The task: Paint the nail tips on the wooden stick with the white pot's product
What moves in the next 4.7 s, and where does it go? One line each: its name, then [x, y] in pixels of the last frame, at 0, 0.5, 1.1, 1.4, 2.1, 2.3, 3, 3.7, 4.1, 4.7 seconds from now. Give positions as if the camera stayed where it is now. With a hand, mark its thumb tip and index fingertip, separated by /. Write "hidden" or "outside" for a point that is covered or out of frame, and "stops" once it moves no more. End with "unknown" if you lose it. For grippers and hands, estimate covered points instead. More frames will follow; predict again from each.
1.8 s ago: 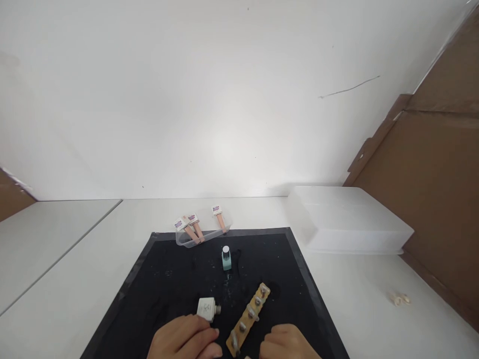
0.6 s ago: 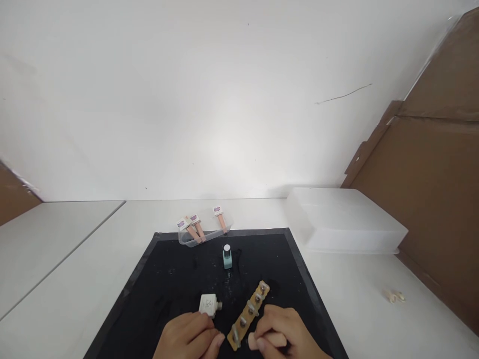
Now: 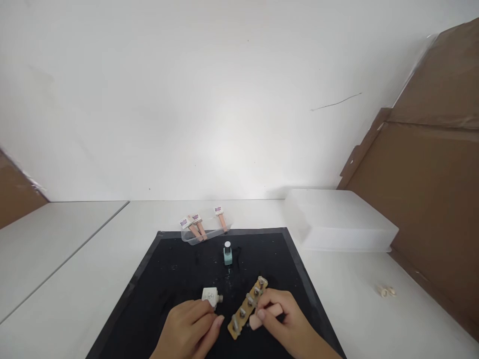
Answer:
pink-handled polish brush: [266, 315] [255, 322] [261, 323] [256, 321] [256, 314] [260, 326] [253, 330] [250, 324] [251, 316] [255, 323]
left hand: [217, 311]/[215, 334] [213, 307]/[209, 330] [211, 304]/[207, 329] [211, 304]/[207, 330] [212, 304]/[209, 329] [213, 306]/[209, 329] [214, 308]/[207, 333] [215, 309]/[207, 335] [216, 309]/[207, 336] [220, 318]/[210, 342]
right hand: [257, 307]/[258, 322] [246, 323]/[245, 327] [252, 313]/[249, 325] [248, 319]/[245, 325] [252, 315]/[244, 316] [254, 314]/[248, 329] [250, 331]/[242, 336] [248, 324]/[239, 327] [250, 310]/[242, 319] [249, 307]/[248, 330]

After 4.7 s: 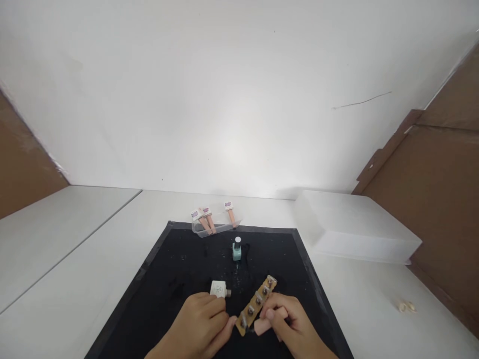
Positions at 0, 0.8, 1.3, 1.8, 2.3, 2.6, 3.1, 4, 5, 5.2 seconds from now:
left hand: [233, 311]/[222, 334] [238, 320]/[230, 339] [238, 320]/[228, 341] [237, 320]/[228, 340] [238, 320]/[227, 341] [238, 323]/[227, 342] [237, 323]/[226, 344] [237, 321]/[227, 341] [230, 302]/[225, 321] [220, 290]/[224, 290]
right hand: [266, 304]/[262, 327] [265, 308]/[259, 325] [266, 309]/[262, 330] [266, 308]/[257, 318] [263, 311]/[256, 322] [265, 309]/[255, 317] [266, 301]/[262, 324] [269, 298]/[263, 322] [269, 297]/[263, 319] [268, 293]/[264, 317]

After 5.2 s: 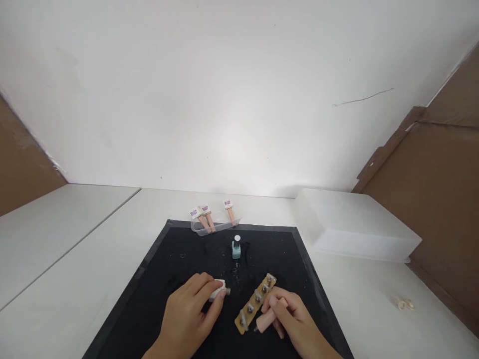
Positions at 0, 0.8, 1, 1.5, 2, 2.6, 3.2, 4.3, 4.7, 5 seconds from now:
white square polish pot: [219, 288] [219, 288] [218, 291] [221, 290] [229, 298] [227, 294] [225, 289] [218, 279] stops
pink-handled polish brush: [271, 315] [278, 303] [278, 302] [279, 304] [272, 297] [272, 303] [265, 306] [261, 307] [268, 297] [270, 295]
left hand: [219, 288]/[224, 288] [216, 298]/[221, 281] [209, 301]/[221, 285] [214, 297]/[222, 286] [226, 312]/[233, 291] [224, 307]/[227, 285] [224, 300]/[228, 284] [218, 285]/[222, 274] stops
right hand: [269, 292]/[264, 315] [278, 275]/[273, 301] [278, 275]/[273, 301] [281, 276]/[275, 303] [275, 283]/[266, 297] [280, 299]/[264, 296] [271, 302]/[253, 300] [260, 303]/[245, 299] [276, 298]/[257, 290] [275, 292]/[260, 289]

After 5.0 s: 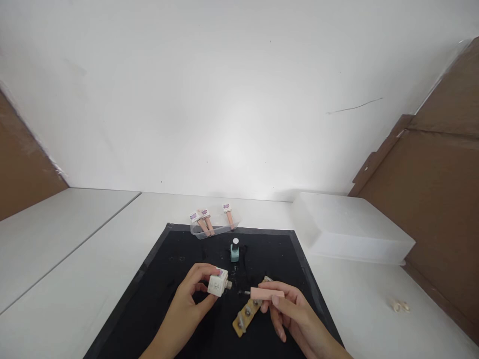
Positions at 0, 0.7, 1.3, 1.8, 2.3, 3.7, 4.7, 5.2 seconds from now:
pink-handled polish brush: [266, 294] [268, 304] [273, 301] [266, 309] [264, 311] [269, 322] [269, 321] [263, 314]
left hand: [217, 288]/[223, 276] [212, 300]/[227, 284] [217, 290]/[225, 282] [229, 311]/[234, 318] [231, 320]/[230, 334] [231, 319]/[227, 336] [231, 319]/[228, 333] [230, 319]/[231, 332]
right hand: [270, 291]/[256, 289] [265, 299]/[259, 306] [266, 290]/[266, 304] [261, 302]/[257, 310] [259, 308]/[254, 316] [258, 314]/[259, 331] [262, 314]/[260, 329] [260, 313]/[254, 318]

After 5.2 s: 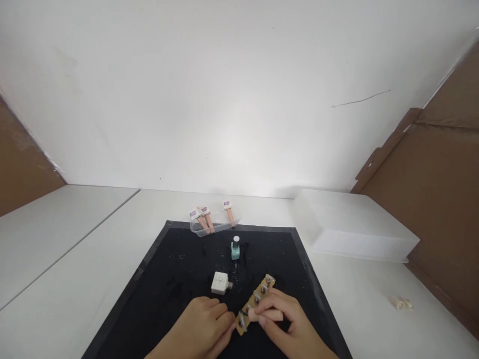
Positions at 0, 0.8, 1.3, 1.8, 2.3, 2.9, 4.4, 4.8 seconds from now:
wooden stick with nail tips: [254, 304] [254, 304] [254, 304] [254, 304] [254, 304] [254, 304] [258, 290] [266, 283]
pink-handled polish brush: [265, 315] [272, 325] [273, 325] [272, 325] [271, 326] [271, 325] [298, 292] [317, 282]
left hand: [231, 320]/[231, 333] [232, 318]/[232, 330] [230, 318]/[231, 332] [230, 320]/[230, 336] [231, 318]/[231, 334] [230, 318]/[229, 335] [242, 313]/[243, 302] [263, 282]/[248, 274]
right hand: [262, 314]/[255, 319] [261, 317]/[264, 333] [258, 321]/[262, 335] [257, 321]/[261, 335] [256, 322]/[259, 334] [255, 323]/[258, 333] [291, 280]/[293, 294] [315, 267]/[308, 278]

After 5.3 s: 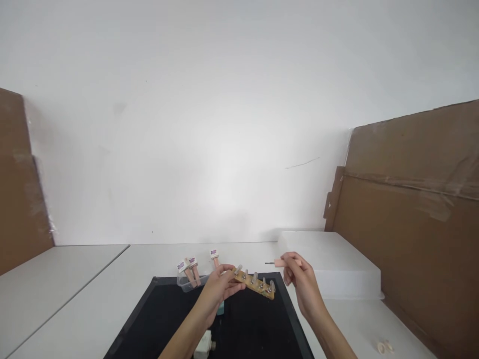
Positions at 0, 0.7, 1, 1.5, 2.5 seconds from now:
wooden stick with nail tips: [254, 284] [246, 266] [243, 261] [235, 259] [239, 250]
pink-handled polish brush: [286, 262] [263, 226] [259, 226] [254, 230] [255, 230]
left hand: [238, 264]/[241, 265] [233, 244]/[235, 240] [231, 238]/[234, 237] [228, 236]/[230, 237] [232, 240]/[233, 238]
right hand: [284, 252]/[283, 264] [263, 220]/[262, 233] [258, 219]/[254, 230] [250, 225]/[250, 228] [253, 228]/[250, 235]

